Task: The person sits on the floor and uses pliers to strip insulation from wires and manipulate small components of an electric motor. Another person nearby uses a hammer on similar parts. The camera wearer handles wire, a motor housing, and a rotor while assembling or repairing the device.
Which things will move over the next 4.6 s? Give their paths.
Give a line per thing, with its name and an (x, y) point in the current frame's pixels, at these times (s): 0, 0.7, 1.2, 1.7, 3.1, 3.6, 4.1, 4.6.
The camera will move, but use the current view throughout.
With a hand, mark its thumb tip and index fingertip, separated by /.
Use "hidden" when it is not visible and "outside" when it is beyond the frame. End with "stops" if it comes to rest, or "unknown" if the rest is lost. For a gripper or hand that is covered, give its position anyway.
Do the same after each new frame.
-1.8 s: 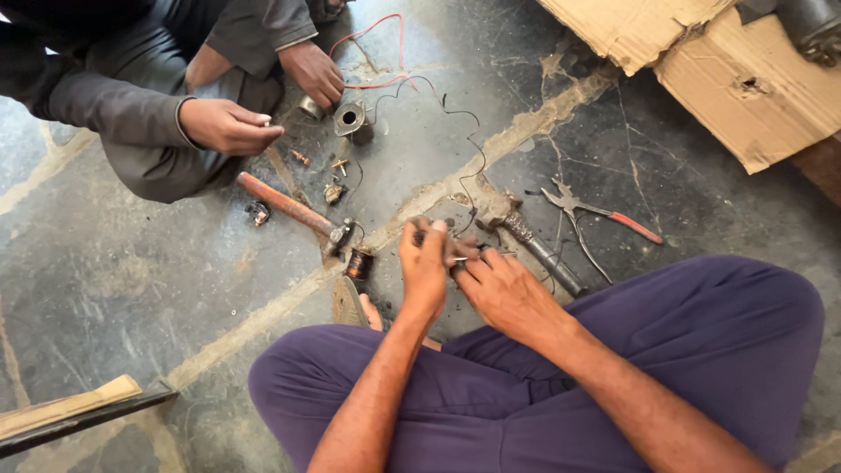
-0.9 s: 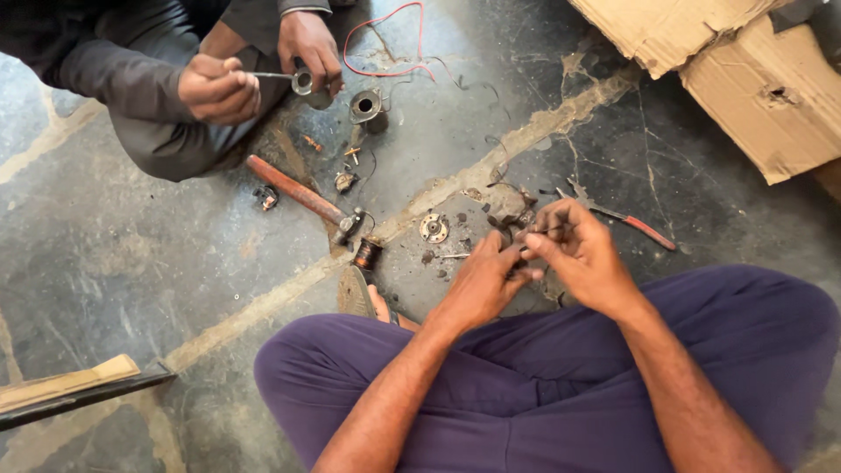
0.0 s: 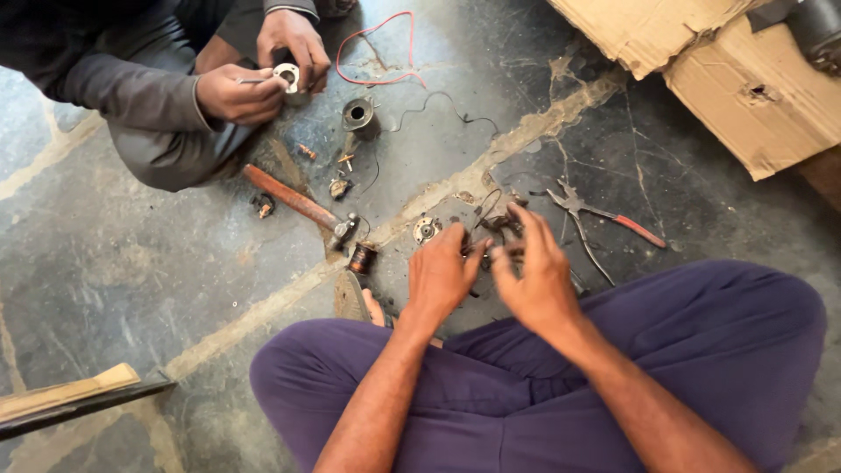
bundle of thin dark wire: (468, 244) (367, 218) (496, 263) (407, 232) (500, 260) (468, 235) (412, 233) (497, 266)
left hand: (487, 244)/(459, 246) (382, 200)/(385, 203) (531, 287)/(514, 279) (388, 199)/(400, 220) (507, 266)/(491, 258) (472, 229)/(477, 232) (409, 205)/(419, 221) (524, 273)/(502, 280)
right hand: (500, 250)/(518, 202) (492, 310)/(480, 297) (606, 182)/(613, 186) (469, 294)/(463, 281) (517, 275)/(514, 262) (505, 248)/(508, 217) (481, 292)/(473, 291) (537, 244)/(539, 228)

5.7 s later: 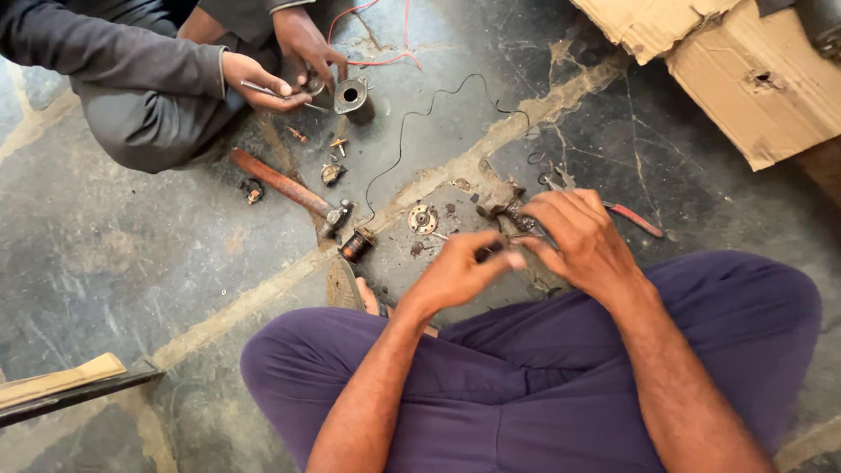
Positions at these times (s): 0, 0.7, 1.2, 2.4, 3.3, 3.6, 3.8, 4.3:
bundle of thin dark wire: (489, 250) (417, 215) (498, 254) (427, 213) (415, 236) (383, 234) (460, 236) (470, 234)
left hand: (513, 261)/(508, 255) (430, 196)/(443, 216) (529, 257)/(513, 253) (460, 205)/(436, 217) (412, 193)/(412, 200) (351, 188)/(384, 194) (483, 254)/(473, 234) (489, 239)/(486, 231)
right hand: (529, 238)/(531, 210) (505, 250)/(491, 240) (540, 224)/(547, 211) (493, 252)/(494, 241) (457, 290)/(451, 261) (476, 274)/(479, 261) (521, 244)/(522, 233) (523, 233)/(522, 219)

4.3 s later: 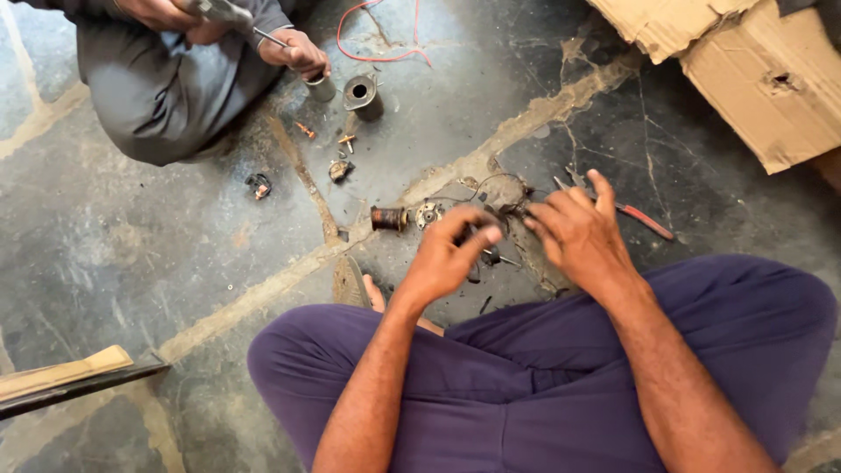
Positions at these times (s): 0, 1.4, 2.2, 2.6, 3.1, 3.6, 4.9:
copper wire spool: (389, 218) (389, 218) (389, 218) hidden hidden hidden (540, 279)
bundle of thin dark wire: (473, 229) (437, 217) (487, 236) (503, 229) (445, 242) (424, 252) (431, 251)
left hand: (492, 234)/(489, 226) (451, 203)/(456, 201) (492, 227)/(482, 238) (524, 252)/(510, 234) (430, 201)/(427, 199) (416, 212)/(417, 195) (419, 222)/(428, 211)
right hand: (527, 228)/(525, 213) (498, 243)/(510, 231) (497, 260)/(503, 235) (477, 262)/(477, 232) (473, 291)/(473, 272) (456, 308)/(460, 285) (470, 294)/(479, 247)

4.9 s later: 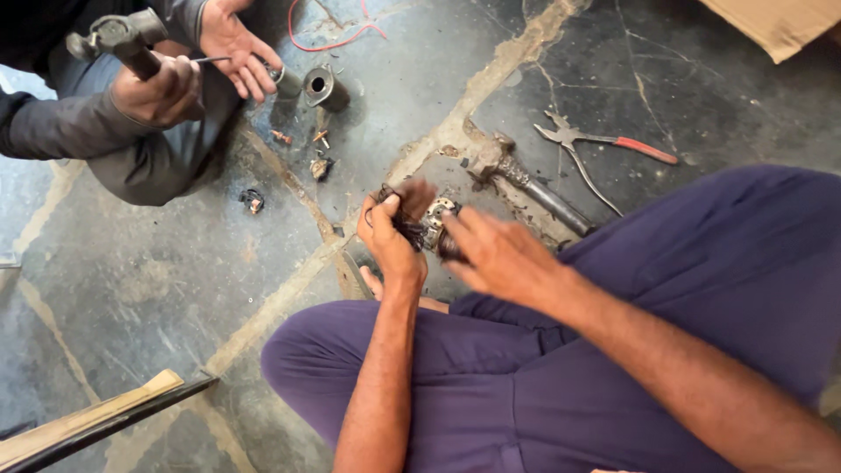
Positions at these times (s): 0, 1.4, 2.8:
copper wire spool: (451, 246) (583, 116) (560, 146)
bundle of thin dark wire: (407, 229) (488, 267) (498, 255)
left hand: (387, 203)/(394, 190) (498, 219)/(497, 225) (499, 200)/(508, 218)
right hand: (454, 262)/(451, 213) (542, 161)/(553, 112) (534, 190)/(539, 136)

